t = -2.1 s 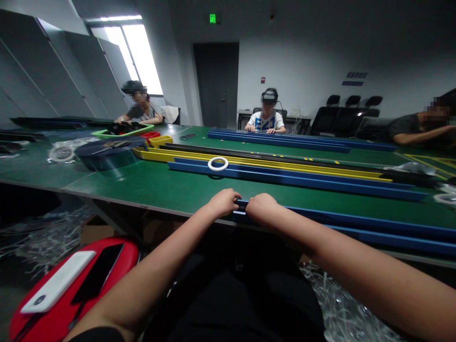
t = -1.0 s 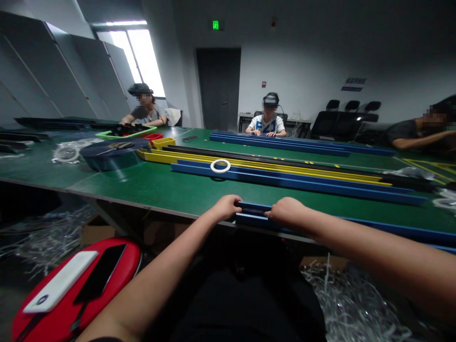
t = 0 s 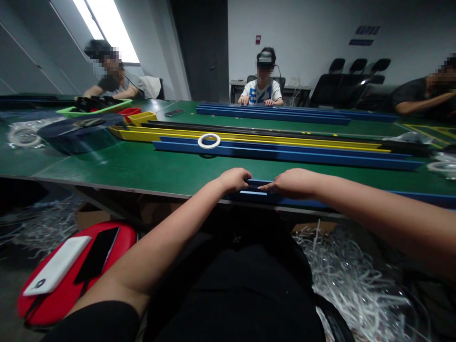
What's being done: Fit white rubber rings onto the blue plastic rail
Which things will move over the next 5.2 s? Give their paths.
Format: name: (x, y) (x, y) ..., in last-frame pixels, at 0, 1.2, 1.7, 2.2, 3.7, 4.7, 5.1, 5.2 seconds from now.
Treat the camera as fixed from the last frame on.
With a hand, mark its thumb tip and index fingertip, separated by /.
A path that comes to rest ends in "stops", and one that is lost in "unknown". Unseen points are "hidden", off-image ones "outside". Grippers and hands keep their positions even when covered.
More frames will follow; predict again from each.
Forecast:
long blue plastic rail: (335, 201) (347, 202) (302, 199) (301, 198) (299, 197) (305, 197) stops
thin white strip: hidden hidden (243, 185) hidden hidden hidden (266, 185) (269, 186)
left hand: (246, 185)/(252, 184) (262, 188)/(263, 187) (215, 183)/(219, 182) (214, 183)/(217, 181) (230, 184)/(235, 179) (252, 188)/(255, 184) (249, 186)/(256, 182) (249, 186)/(256, 182)
right hand: (279, 190)/(267, 187) (287, 193)/(278, 193) (275, 188)/(259, 184) (263, 190)/(259, 188) (263, 192)/(257, 189) (267, 191)/(259, 190) (292, 189)/(276, 186) (301, 189)/(282, 186)

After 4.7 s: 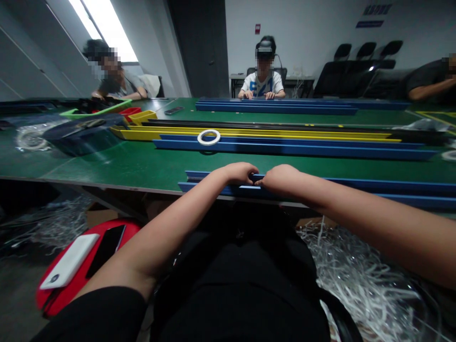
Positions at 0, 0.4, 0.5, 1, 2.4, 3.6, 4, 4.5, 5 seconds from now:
long blue plastic rail: (306, 192) (307, 192) (308, 192) (309, 192) (307, 188) (256, 186) stops
left hand: (253, 184)/(256, 180) (249, 182)/(257, 177) (249, 182)/(256, 178) (249, 182)/(255, 178) (270, 183)/(268, 181) (218, 182)/(219, 179) (221, 181)/(225, 177) (238, 183)/(244, 177) (259, 185)/(258, 181)
right hand: (267, 186)/(260, 186) (293, 184)/(276, 181) (302, 183)/(282, 181) (297, 189)/(289, 184) (302, 189)/(284, 184) (280, 187)/(266, 185) (275, 188)/(265, 185) stops

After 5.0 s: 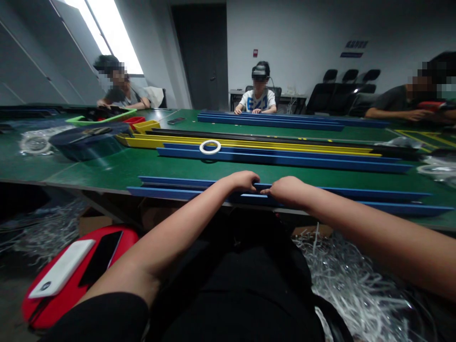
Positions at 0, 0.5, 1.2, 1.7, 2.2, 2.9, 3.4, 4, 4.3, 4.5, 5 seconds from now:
long blue plastic rail: (256, 195) (257, 193) (259, 195) (257, 195) (255, 195) (214, 190) stops
thin white strip: hidden (272, 191) hidden hidden hidden (244, 190) hidden hidden hidden hidden (258, 188)
left hand: (258, 192)/(257, 189) (254, 191)/(258, 186) (255, 191)/(259, 186) (274, 193)/(273, 190) (271, 193)/(268, 189) (214, 187)/(213, 186) (213, 187)/(214, 186) (222, 188)/(227, 182) (236, 190)/(240, 185) (242, 189)/(245, 185) (242, 189)/(246, 184)
right hand: (273, 196)/(262, 193) (301, 192)/(283, 191) (291, 197)/(286, 195) (295, 197)/(283, 196) (293, 195)/(280, 193) (276, 190)/(256, 189) (267, 193)/(258, 192) (264, 195)/(258, 192) (265, 195)/(257, 193) (265, 195)/(256, 193) (284, 190)/(264, 188)

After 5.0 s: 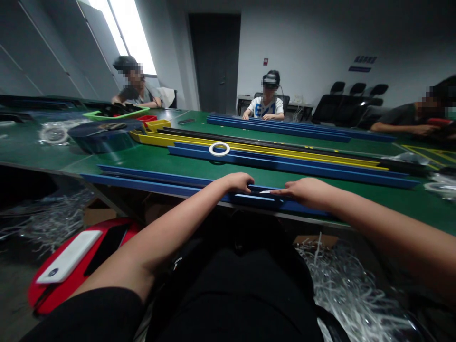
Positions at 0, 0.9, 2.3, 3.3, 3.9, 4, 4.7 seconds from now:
long blue plastic rail: (219, 191) (218, 191) (194, 186) stops
left hand: (249, 192)/(253, 188) (249, 192)/(252, 189) (247, 191)/(248, 190) (239, 190)/(244, 185) (243, 192)/(246, 187) (247, 192)/(251, 188) (258, 193)/(262, 189)
right hand: (292, 196)/(272, 193) (292, 199)/(280, 199) (288, 202)/(265, 194) (290, 198)/(277, 197) (288, 200)/(279, 199) (288, 200)/(278, 199) (292, 199)/(277, 195)

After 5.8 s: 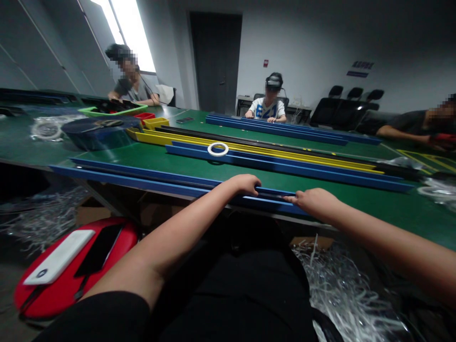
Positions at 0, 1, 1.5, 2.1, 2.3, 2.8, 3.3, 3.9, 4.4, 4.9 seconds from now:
long blue plastic rail: (190, 187) (189, 187) (190, 187) (188, 187) (188, 186) (188, 186) (188, 186) (187, 186) (175, 183) (173, 183)
left hand: (256, 194)/(260, 189) (266, 198)/(269, 193) (268, 197)/(271, 193) (268, 197)/(270, 193) (268, 197)/(271, 193) (268, 197)/(271, 193) (276, 199)/(277, 196) (278, 198)/(277, 196) (256, 195)/(256, 193) (249, 195)/(253, 190)
right hand: (304, 201)/(286, 196) (302, 202)/(287, 196) (305, 202)/(286, 196) (309, 202)/(290, 197) (307, 202)/(289, 197) (305, 203)/(289, 198) (304, 203)/(288, 200) (304, 203)/(288, 199) (288, 204)/(269, 198) (287, 203)/(270, 198)

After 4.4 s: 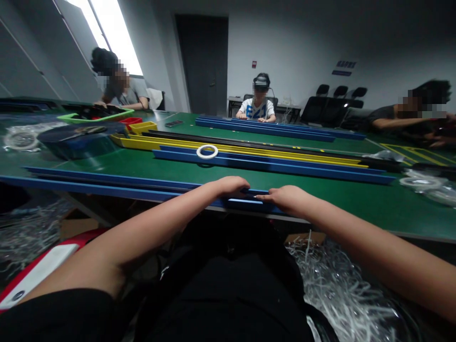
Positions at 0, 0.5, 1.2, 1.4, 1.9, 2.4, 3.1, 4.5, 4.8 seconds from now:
thin white strip: hidden (252, 196) (248, 191) (249, 191) (248, 197) hidden hidden hidden (263, 196)
left hand: (245, 196)/(246, 194) (239, 196)/(242, 191) (239, 198)/(243, 191) (241, 199)/(243, 191) (242, 193)/(243, 192) (236, 195)/(244, 191) (229, 195)/(238, 189) (246, 196)/(251, 191) (245, 196)/(250, 191)
right hand: (276, 204)/(258, 198) (276, 202)/(259, 198) (278, 198)/(258, 192) (281, 198)/(260, 192) (270, 200)/(265, 198) (264, 201)/(264, 201) (267, 201)/(264, 202) (277, 200)/(260, 197) (293, 198)/(274, 196)

